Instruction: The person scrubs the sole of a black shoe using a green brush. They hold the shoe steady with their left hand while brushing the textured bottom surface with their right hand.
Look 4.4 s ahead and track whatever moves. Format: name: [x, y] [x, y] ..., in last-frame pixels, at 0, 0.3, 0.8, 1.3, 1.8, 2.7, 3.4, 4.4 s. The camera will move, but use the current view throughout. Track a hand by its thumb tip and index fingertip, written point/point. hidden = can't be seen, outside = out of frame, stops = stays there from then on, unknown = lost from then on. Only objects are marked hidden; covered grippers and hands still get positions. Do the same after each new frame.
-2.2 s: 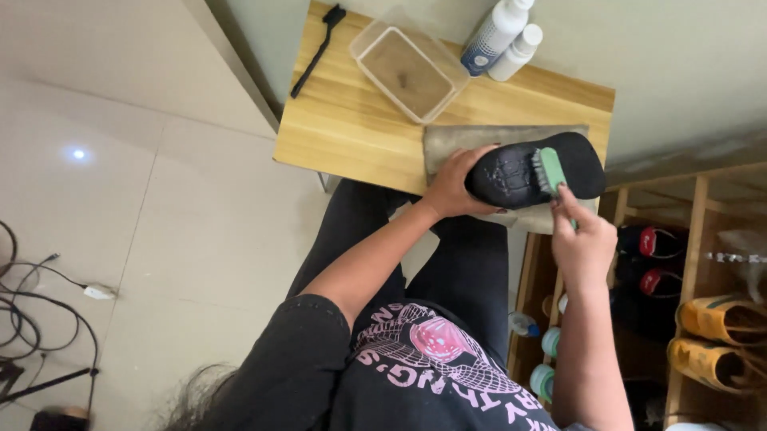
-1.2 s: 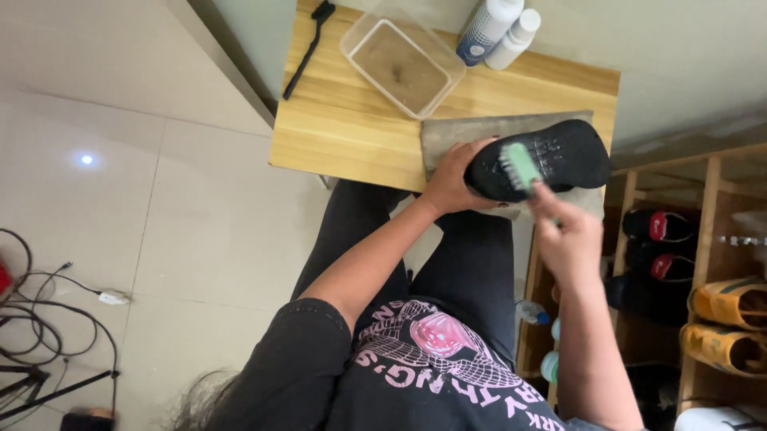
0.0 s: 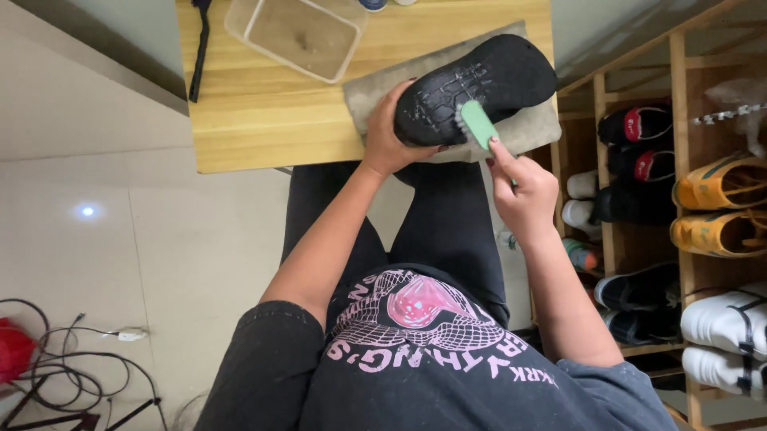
green scrub brush: [483, 132] [455, 123] [448, 118] [446, 119] [458, 119] [465, 133] [486, 115] [450, 145]
right hand: [494, 166]/[487, 147] [467, 153]/[463, 131] [471, 148]/[454, 133] [471, 148]/[453, 135] [477, 147]/[463, 134] [486, 170]/[474, 148] [501, 148]/[497, 126] [468, 175]/[460, 157]

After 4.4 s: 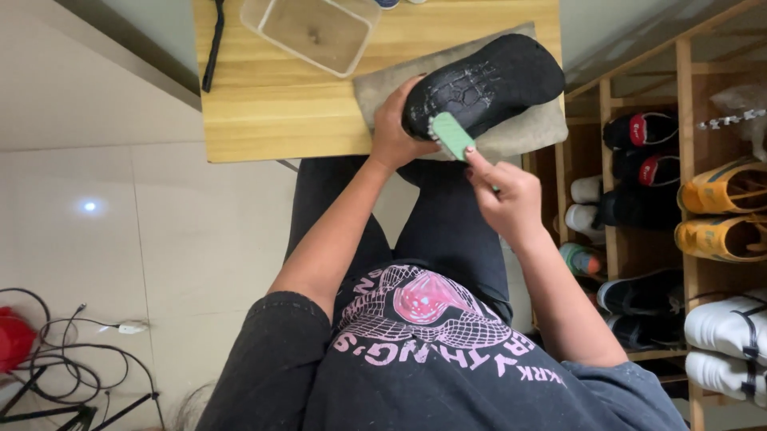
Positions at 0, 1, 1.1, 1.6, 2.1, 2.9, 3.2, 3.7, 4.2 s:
green scrub brush: [458, 142] [497, 111] [471, 129] [491, 114] [500, 114] [482, 127] [503, 118] [476, 130] [463, 129]
right hand: [474, 173]/[467, 155] [506, 138]/[509, 124] [485, 159]/[480, 140] [501, 145]/[505, 127] [507, 145]/[509, 128] [499, 157]/[494, 142] [512, 149]/[512, 133] [489, 161]/[486, 148] [472, 162]/[471, 144]

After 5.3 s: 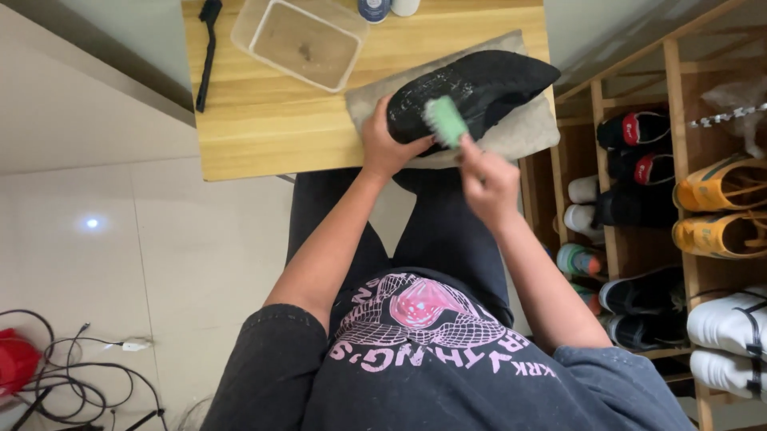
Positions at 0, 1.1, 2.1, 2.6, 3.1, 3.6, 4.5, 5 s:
green scrub brush: [451, 128] [470, 126] [452, 138] [482, 109] [474, 106] [456, 124] [471, 108] [466, 107]
left hand: [434, 134]/[400, 92] [432, 124]/[397, 100] [446, 143]/[411, 85] [444, 146]/[411, 86] [445, 147]/[411, 88] [443, 146]/[413, 86] [444, 146]/[426, 93] [445, 146]/[424, 93]
right hand: [467, 158]/[461, 142] [476, 155]/[475, 141] [461, 170]/[463, 152] [493, 142]/[490, 123] [487, 138]/[480, 121] [476, 151]/[470, 136] [480, 140]/[476, 122] [486, 141]/[477, 120]

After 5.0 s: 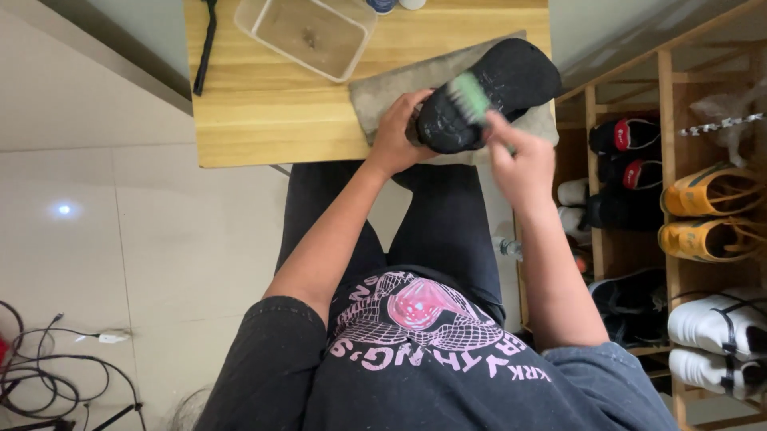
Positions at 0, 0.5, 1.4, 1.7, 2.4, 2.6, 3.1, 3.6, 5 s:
green scrub brush: [475, 104] [465, 116] [477, 89] [473, 96] [465, 126] [472, 124] [492, 114] [487, 115] [495, 114]
right hand: [493, 139]/[486, 117] [486, 149]/[480, 128] [486, 123]/[483, 100] [487, 133]/[479, 112] [483, 159]/[475, 150] [479, 159]/[474, 148] [503, 135]/[501, 124] [498, 144]/[495, 150] [501, 136]/[499, 143]

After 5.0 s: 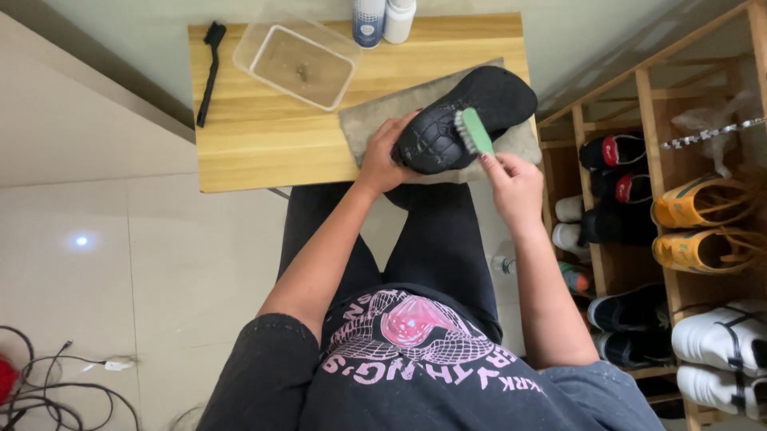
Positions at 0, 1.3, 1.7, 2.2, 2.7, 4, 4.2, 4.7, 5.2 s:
green scrub brush: [478, 136] [452, 154] [476, 134] [462, 148] [444, 159] [489, 136] [466, 151] [453, 141] [479, 112]
right hand: [485, 156]/[484, 163] [459, 171]/[463, 172] [484, 154]/[487, 162] [469, 169]/[471, 172] [453, 183]/[457, 182] [494, 160]/[493, 162] [475, 172]/[478, 174] [457, 163]/[468, 161] [484, 130]/[497, 136]

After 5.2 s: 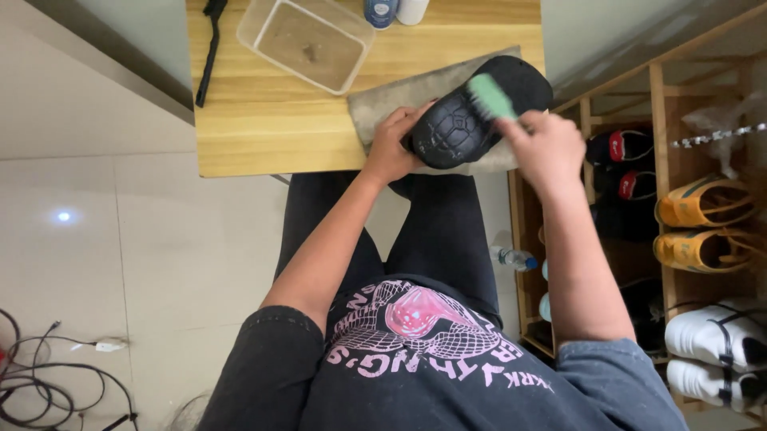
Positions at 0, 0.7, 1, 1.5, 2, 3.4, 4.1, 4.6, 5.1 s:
green scrub brush: [495, 102] [476, 116] [484, 115] [495, 106] [500, 81] [378, 47] [341, 54] [342, 41] [355, 43]
left hand: [440, 150]/[432, 100] [439, 150]/[433, 100] [436, 151]/[434, 103] [436, 154]/[432, 102] [440, 151]/[436, 101] [436, 155]/[437, 113] [446, 158]/[441, 114] [443, 158]/[437, 104] [442, 153]/[436, 104]
right hand: [500, 121]/[512, 128] [487, 135]/[493, 146] [490, 137]/[497, 148] [501, 130]/[509, 141] [503, 99]/[512, 116] [398, 68]/[397, 52] [356, 62]/[370, 63] [365, 42]/[363, 52] [381, 46]/[376, 53]

